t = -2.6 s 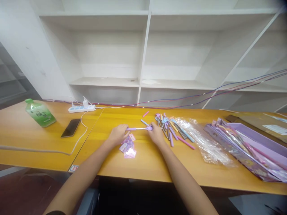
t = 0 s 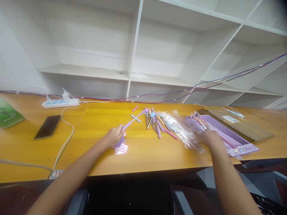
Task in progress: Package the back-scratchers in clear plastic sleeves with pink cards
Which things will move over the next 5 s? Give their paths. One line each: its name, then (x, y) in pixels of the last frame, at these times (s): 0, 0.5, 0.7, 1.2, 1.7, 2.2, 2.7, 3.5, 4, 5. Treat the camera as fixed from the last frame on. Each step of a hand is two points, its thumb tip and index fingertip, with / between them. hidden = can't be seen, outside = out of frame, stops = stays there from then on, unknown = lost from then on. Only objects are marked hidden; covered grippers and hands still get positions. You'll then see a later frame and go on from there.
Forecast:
purple telescopic back-scratcher: (130, 122) (131, 122) (127, 120) (112, 114) (111, 114) (120, 113) (121, 111) (115, 113) (133, 123) (129, 123)
clear plastic sleeve: hidden hidden (201, 111) (136, 109) (123, 110) (130, 123) (137, 123) (120, 127) (125, 131) (111, 116)
left hand: (124, 129)/(123, 132) (124, 129)/(123, 132) (124, 128)/(122, 132) (120, 123)/(117, 124) (122, 125)/(114, 124) (124, 131)/(118, 128) (120, 128)/(120, 126) (117, 119)/(118, 127) (129, 130)/(131, 131) (118, 121)/(113, 111)

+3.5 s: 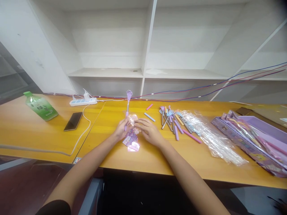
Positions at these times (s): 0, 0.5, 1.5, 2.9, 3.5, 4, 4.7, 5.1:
purple telescopic back-scratcher: (127, 110) (146, 121) (141, 121) (144, 121) (144, 121) (143, 123) stops
clear plastic sleeve: (132, 124) (137, 129) (124, 113) (122, 115) (122, 115) (125, 116) stops
left hand: (129, 116)/(130, 124) (141, 128)/(143, 129) (130, 119)/(125, 109) (124, 114)/(125, 112) (132, 119)/(128, 109) (134, 121)/(130, 109) (134, 123)/(132, 109) (134, 122)/(130, 108)
right hand: (143, 130)/(133, 126) (140, 124)/(139, 124) (144, 122)/(143, 125) (145, 122)/(145, 123) (145, 122)/(144, 124) (143, 124)/(143, 125) stops

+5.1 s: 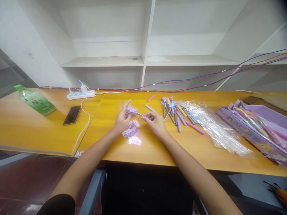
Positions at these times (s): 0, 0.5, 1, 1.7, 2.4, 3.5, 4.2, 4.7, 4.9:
purple telescopic back-scratcher: (143, 116) (143, 117) (142, 116) (137, 117) (130, 116) (134, 114) (136, 114) stops
clear plastic sleeve: (126, 108) (129, 107) (128, 101) (126, 106) (122, 106) (131, 111) (134, 111) stops
left hand: (134, 115)/(129, 100) (134, 114)/(130, 101) (133, 112)/(130, 101) (132, 112)/(130, 107) (125, 107)/(122, 103) (141, 122)/(140, 114) (143, 124)/(141, 116) (137, 115)/(139, 118) (139, 117)/(140, 119)
right hand: (142, 116)/(144, 117) (141, 117)/(143, 118) (141, 117)/(143, 118) (139, 121)/(140, 119) (140, 129)/(136, 120) (139, 121)/(139, 120) (143, 120)/(139, 120) (140, 122)/(140, 122) (140, 120)/(142, 122)

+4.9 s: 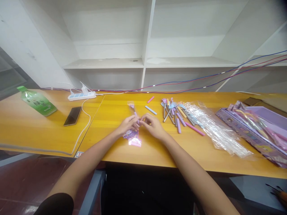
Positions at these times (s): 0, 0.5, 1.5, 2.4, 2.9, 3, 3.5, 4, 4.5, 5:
purple telescopic back-scratcher: (135, 114) (135, 114) (135, 115) (135, 116) (135, 115) (135, 115) (137, 117) (144, 123) (140, 144) (141, 146)
clear plastic sleeve: (134, 112) (134, 113) (134, 114) (134, 114) (134, 113) (134, 113) (136, 117) (144, 121) (140, 140) (140, 143)
left hand: (139, 118)/(140, 120) (141, 122)/(140, 122) (142, 122)/(140, 120) (141, 123)/(141, 119) (142, 122)/(139, 119) (142, 122)/(139, 119) (137, 117)/(136, 111) (144, 129)/(144, 115) (136, 117)/(136, 110) (135, 119)/(138, 115)
right hand: (140, 121)/(141, 123) (140, 121)/(141, 122) (139, 122)/(141, 121) (139, 120)/(142, 127) (140, 119)/(143, 126) (139, 119)/(143, 126) (138, 123)/(144, 129) (147, 112)/(146, 116) (138, 128)/(137, 129) (136, 131)/(133, 130)

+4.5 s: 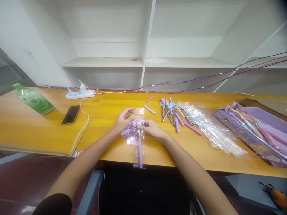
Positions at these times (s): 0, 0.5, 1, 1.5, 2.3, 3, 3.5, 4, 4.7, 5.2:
purple telescopic back-scratcher: (139, 143) (140, 146) (139, 147) (140, 148) (131, 141) (128, 142) (128, 143) (128, 143) (131, 149) (132, 149)
clear plastic sleeve: (139, 139) (139, 143) (139, 144) (140, 145) (131, 140) (128, 139) (128, 139) (128, 140) (131, 145) (131, 146)
pink card: hidden hidden hidden hidden hidden hidden (137, 127) (142, 120) (143, 113) (142, 114)
left hand: (135, 116)/(136, 110) (135, 118)/(137, 114) (134, 114)/(134, 115) (130, 111)/(128, 110) (130, 118)/(131, 109) (131, 114)/(133, 109) (130, 117)/(133, 109) (130, 112)/(134, 109) (135, 114)/(141, 113) (135, 114)/(142, 113)
right hand: (137, 127)/(136, 129) (135, 131)/(132, 130) (134, 133)/(133, 133) (134, 136)/(136, 136) (140, 122)/(136, 122) (133, 128)/(133, 126) (134, 130)/(135, 125) (139, 120)/(139, 119) (144, 114)/(146, 113) (143, 115)/(146, 114)

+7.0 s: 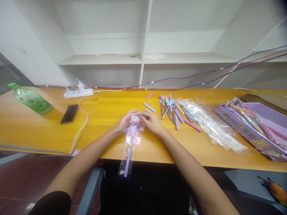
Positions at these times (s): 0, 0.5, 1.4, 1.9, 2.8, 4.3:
purple telescopic back-scratcher: (130, 148) (130, 147) (133, 144) (133, 142) (134, 142) (135, 146)
clear plastic sleeve: (130, 145) (130, 144) (133, 141) (133, 140) (134, 140) (134, 144)
pink card: (135, 119) (135, 118) (138, 115) (137, 114) (136, 113) (136, 116)
left hand: (132, 111)/(138, 112) (138, 124)/(138, 111) (140, 120)/(140, 115) (139, 120)/(139, 115) (138, 117)/(138, 113) (136, 116)/(137, 117)
right hand: (141, 117)/(136, 116) (140, 115)/(141, 110) (143, 113)/(141, 113) (142, 114)/(140, 114) (143, 115)/(141, 114) (137, 117)/(143, 121)

